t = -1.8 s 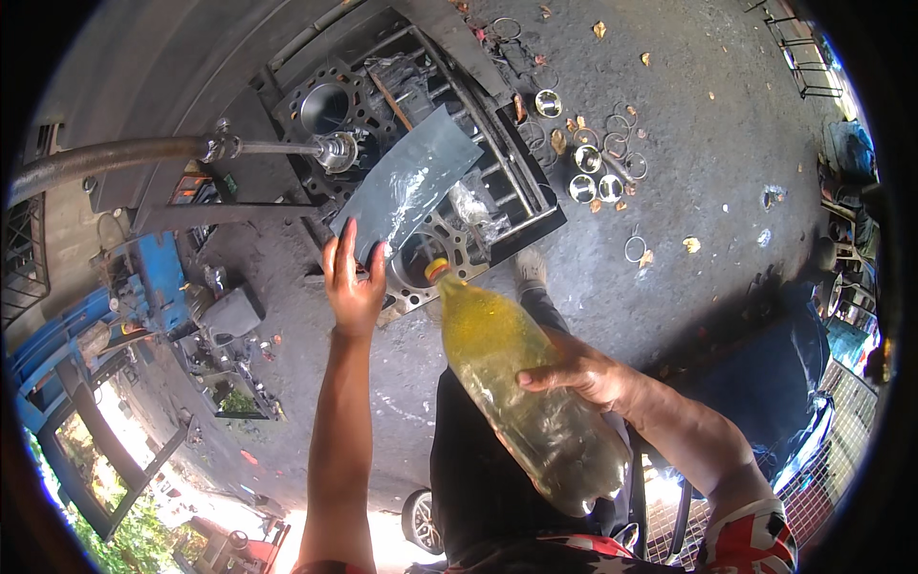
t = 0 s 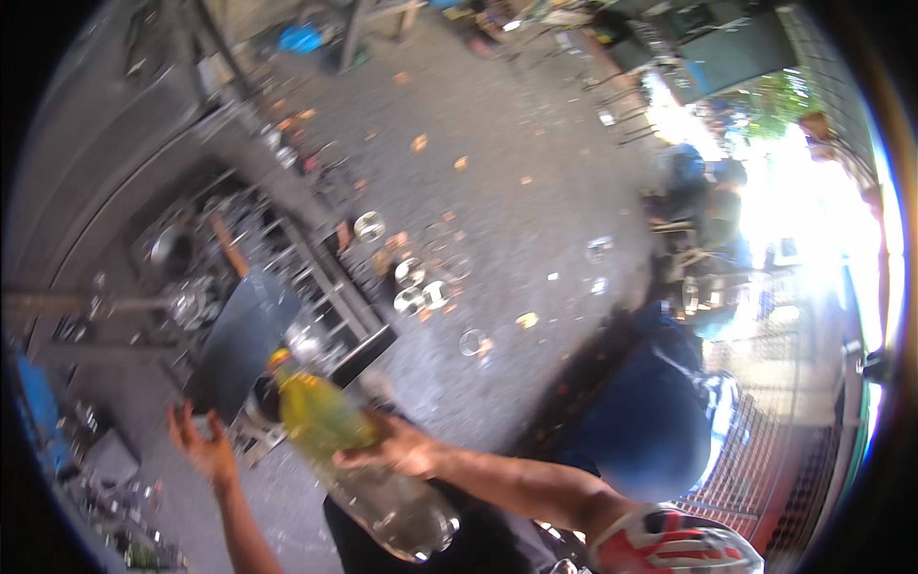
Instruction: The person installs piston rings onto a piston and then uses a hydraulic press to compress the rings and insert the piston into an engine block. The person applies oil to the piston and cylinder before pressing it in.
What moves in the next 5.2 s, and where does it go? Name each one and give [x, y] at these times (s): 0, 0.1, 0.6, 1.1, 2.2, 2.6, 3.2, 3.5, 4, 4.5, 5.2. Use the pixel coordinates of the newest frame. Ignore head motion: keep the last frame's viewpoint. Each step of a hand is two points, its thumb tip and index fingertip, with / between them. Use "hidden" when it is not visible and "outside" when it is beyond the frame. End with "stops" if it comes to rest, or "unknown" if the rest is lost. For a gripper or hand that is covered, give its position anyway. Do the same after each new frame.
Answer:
plastic bottle of yellow liquid: [359, 459] [349, 457] [264, 464] [158, 532] [233, 451] stops
dark grey sandpaper sheet: [241, 344] [247, 342] [251, 341] [251, 341] [351, 258] [242, 209] [204, 256] [202, 234] [197, 234] [184, 228] [156, 251]
left hand: [206, 412]/[188, 399] [214, 403]/[191, 386] [195, 406]/[186, 373] [153, 562]/[135, 539] [238, 469]/[224, 477] [139, 343]/[106, 324] [167, 328]/[157, 321] [169, 308]/[153, 268] [172, 312]/[185, 293] [168, 307]/[184, 297] [151, 289]/[182, 275]
right hand: [337, 462]/[341, 416] [333, 476]/[339, 411] [289, 511]/[268, 419] [224, 480]/[186, 428] [412, 252]/[407, 240] [313, 210]/[313, 202] [238, 281]/[235, 262] [246, 255]/[237, 224] [252, 238]/[241, 217] [225, 218]/[209, 197] [185, 296]/[170, 235]

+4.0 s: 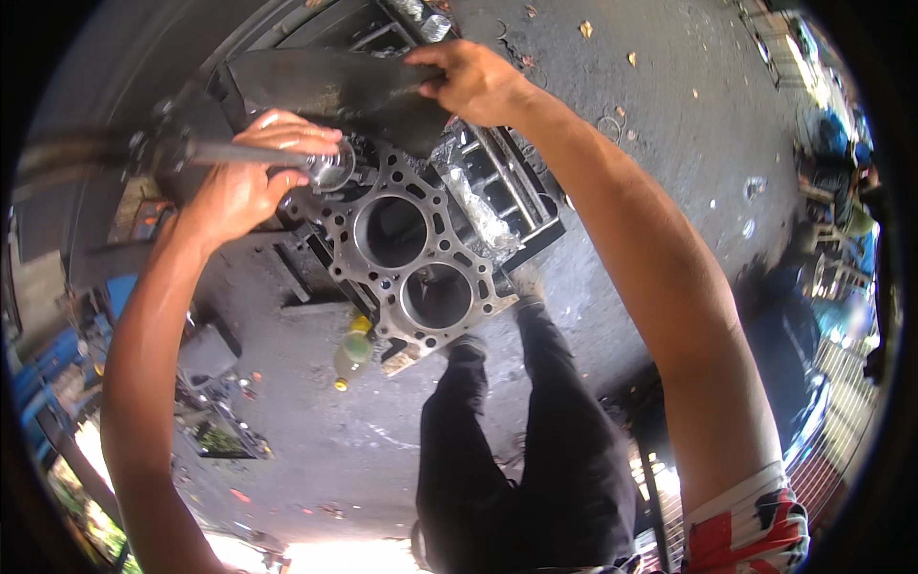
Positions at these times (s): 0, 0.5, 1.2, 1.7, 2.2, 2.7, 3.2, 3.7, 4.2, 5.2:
dark grey sandpaper sheet: [337, 89] [318, 85] [277, 109] [333, 86] [325, 94] [330, 91] [340, 80] [338, 84] [339, 86] [340, 121]
metal honing tool with shaft: [316, 162] [319, 164] [311, 162] [237, 170] [218, 181] [216, 177] [232, 173] [231, 177] [233, 178] [317, 162]
left hand: [303, 180]/[325, 152] [296, 174]/[324, 157] [270, 146]/[323, 127] [205, 121]/[292, 132] [219, 140]/[272, 140] [211, 134]/[288, 130] [199, 106]/[300, 115] [202, 117]/[301, 117] [178, 130]/[268, 95] [300, 220]/[284, 183]
right hand: [428, 86]/[410, 62] [382, 67]/[356, 46] [327, 155]/[305, 75] [294, 166]/[288, 111] [267, 174]/[273, 123] [280, 174]/[278, 122] [296, 173]/[295, 107] [293, 178]/[295, 112] [295, 177]/[296, 103] [388, 207]/[387, 146]

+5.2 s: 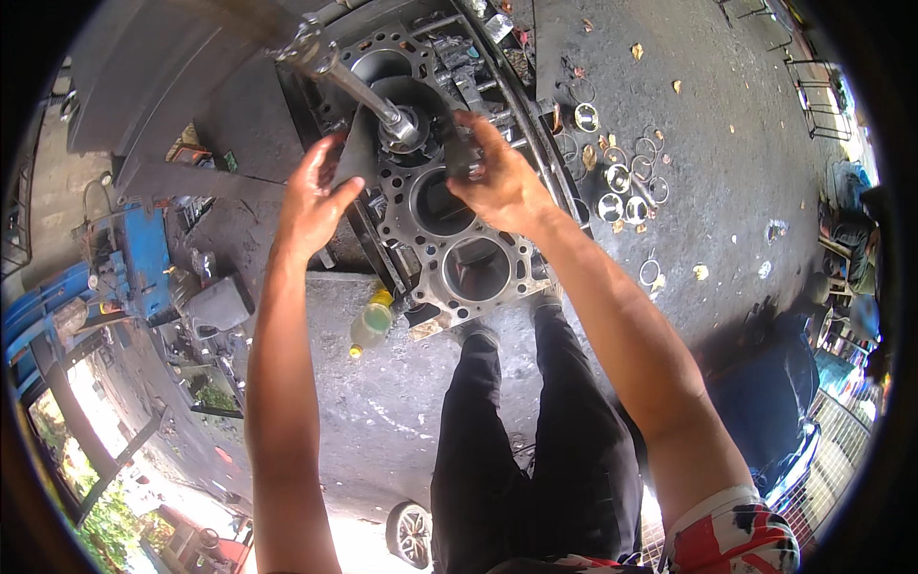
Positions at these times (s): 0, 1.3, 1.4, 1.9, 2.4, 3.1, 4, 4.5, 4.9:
dark grey sandpaper sheet: [406, 95] [405, 142] [405, 146] [414, 145] [417, 153] hidden hidden hidden hidden
left hand: [360, 175]/[348, 139] [362, 120]/[359, 140] [369, 122]/[366, 141] [374, 129]/[374, 133] [421, 158]/[357, 130] [457, 149]/[365, 130] [458, 151]/[374, 127] [463, 153]/[382, 129] [462, 153]/[383, 128]
right hand: [448, 177]/[454, 123] [428, 120]/[433, 116] [422, 122]/[429, 119] [431, 131]/[431, 128] [446, 126]/[454, 128] [439, 109]/[452, 87] [405, 108]/[427, 76] [407, 109]/[429, 70] [411, 114]/[429, 78]

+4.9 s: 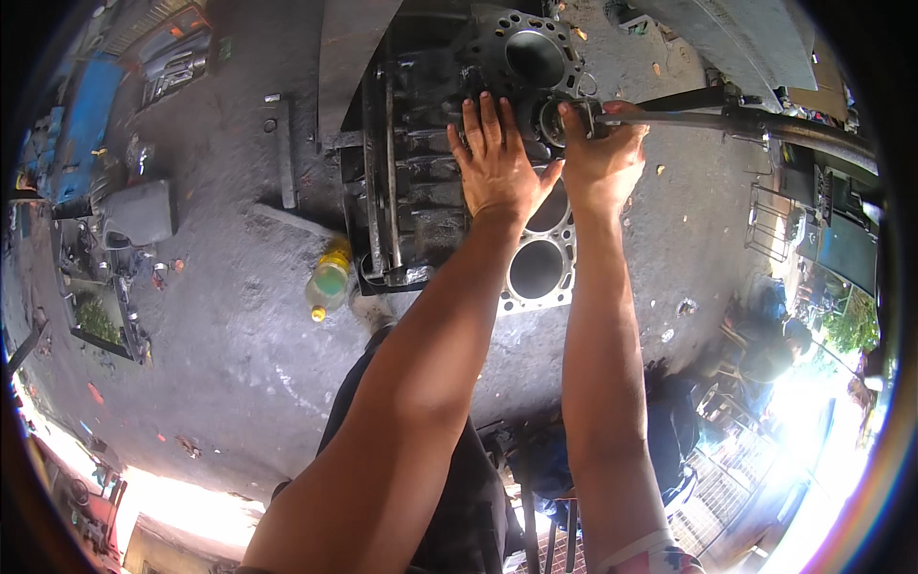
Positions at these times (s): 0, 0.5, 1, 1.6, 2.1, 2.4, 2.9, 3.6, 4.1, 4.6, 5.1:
plastic bottle of yellow liquid: [328, 280] [328, 280] [328, 280] [328, 280] [328, 280] [328, 280] [328, 280] [328, 280] [331, 275] [324, 284] [317, 330]
right hand: [569, 116]/[611, 105] [569, 122]/[608, 109] [580, 123]/[614, 106] [584, 127]/[613, 108] [575, 126]/[608, 114] [575, 125]/[606, 112] [574, 123]/[602, 109] [582, 130]/[608, 111] [590, 123]/[622, 111] [590, 117]/[621, 110] [567, 113]/[603, 104]

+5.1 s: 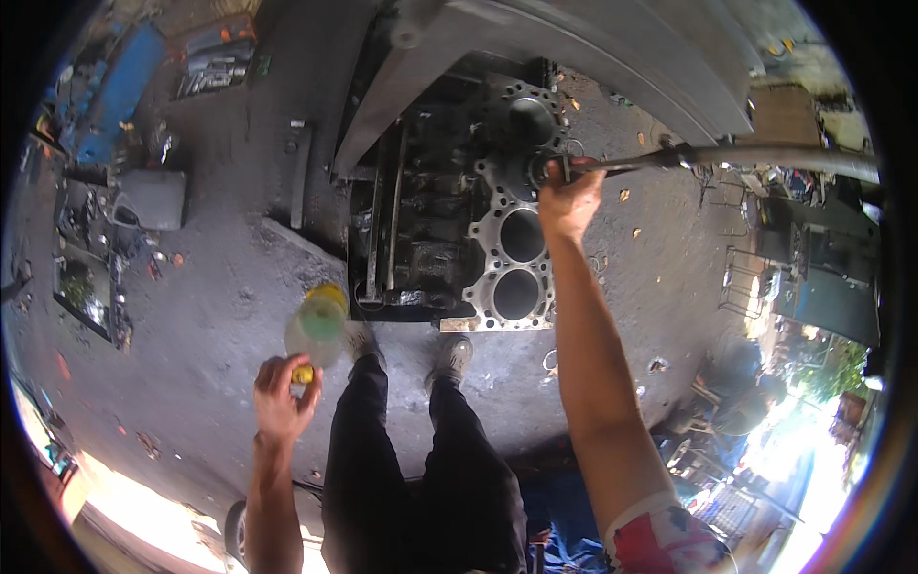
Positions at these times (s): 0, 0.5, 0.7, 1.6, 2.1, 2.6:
plastic bottle of yellow liquid: [316, 330] [395, 376] [451, 369] [449, 367] [438, 341] [333, 334]
left hand: [319, 376]/[306, 362] [489, 318]/[457, 259] [477, 231]/[455, 216] [410, 318]/[395, 310] [390, 322]/[379, 317] [346, 325]/[327, 276]
right hand: [551, 167]/[580, 160] [442, 472]/[458, 349] [506, 398]/[476, 347] [494, 382]/[490, 356] [484, 364]/[479, 338] [339, 379]/[383, 317]

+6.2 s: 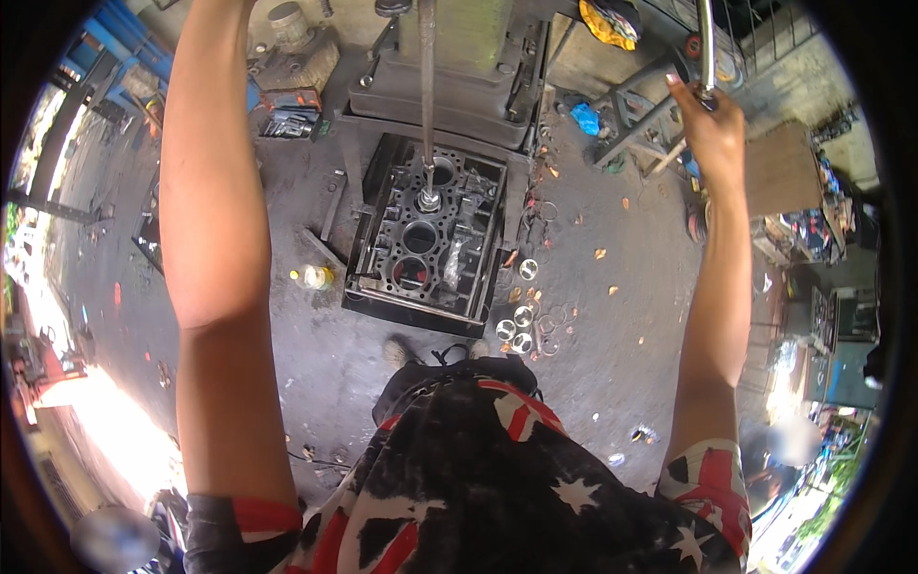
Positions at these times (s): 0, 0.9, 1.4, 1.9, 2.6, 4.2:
metal machine lever handle: [706, 55] [702, 40] [701, 33] [709, 40] [702, 32] hidden

